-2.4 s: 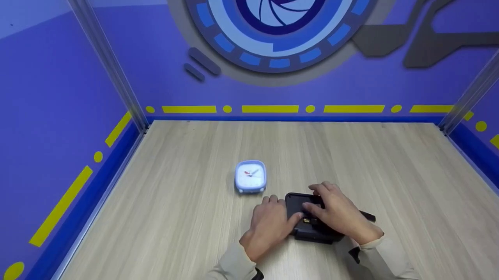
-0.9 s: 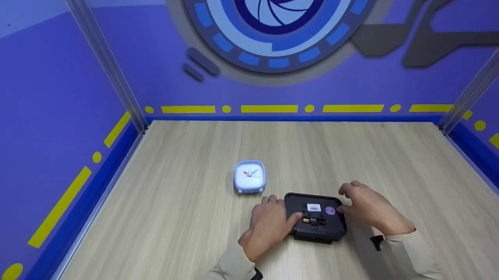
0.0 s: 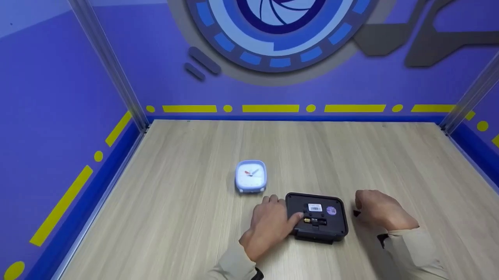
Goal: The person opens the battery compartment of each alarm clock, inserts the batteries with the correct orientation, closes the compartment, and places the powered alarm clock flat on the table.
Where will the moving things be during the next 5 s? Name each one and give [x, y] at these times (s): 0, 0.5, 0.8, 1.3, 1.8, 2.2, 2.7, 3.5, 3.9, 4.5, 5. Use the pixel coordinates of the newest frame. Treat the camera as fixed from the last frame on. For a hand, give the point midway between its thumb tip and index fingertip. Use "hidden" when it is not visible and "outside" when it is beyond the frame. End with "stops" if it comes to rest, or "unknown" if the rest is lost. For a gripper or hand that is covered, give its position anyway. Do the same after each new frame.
black battery cover: [357, 213] [357, 208] [363, 213] [356, 209] [355, 199] [354, 192] [349, 190] [341, 195] stops
right hand: [365, 215] [363, 212] [361, 208] [358, 208] [362, 203] [363, 200] [358, 200] [351, 204] stops

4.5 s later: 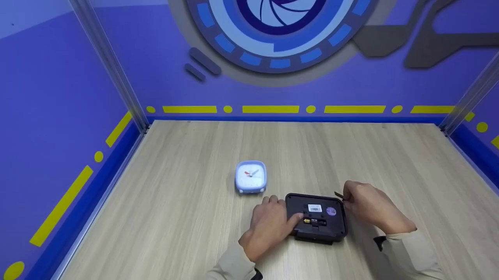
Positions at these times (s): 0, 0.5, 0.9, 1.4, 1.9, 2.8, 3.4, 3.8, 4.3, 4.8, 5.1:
black battery cover: [339, 195] [339, 195] [339, 195] [339, 196] [339, 198] [340, 196] [336, 195] [327, 209] [314, 213] [310, 216] [308, 218]
right hand: [348, 204] [348, 204] [348, 204] [349, 205] [349, 206] [349, 205] [345, 205] [337, 211] [328, 218] [322, 224] [321, 226]

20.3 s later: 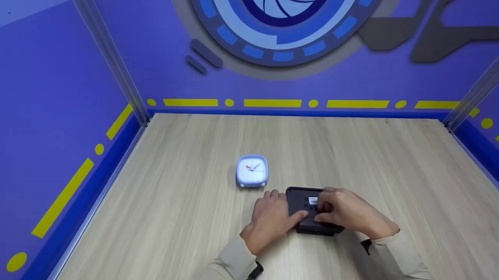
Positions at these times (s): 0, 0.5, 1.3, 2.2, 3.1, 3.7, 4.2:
right hand: [320, 218] [319, 218] [321, 217] [319, 212] [315, 201] [319, 197] [321, 198]

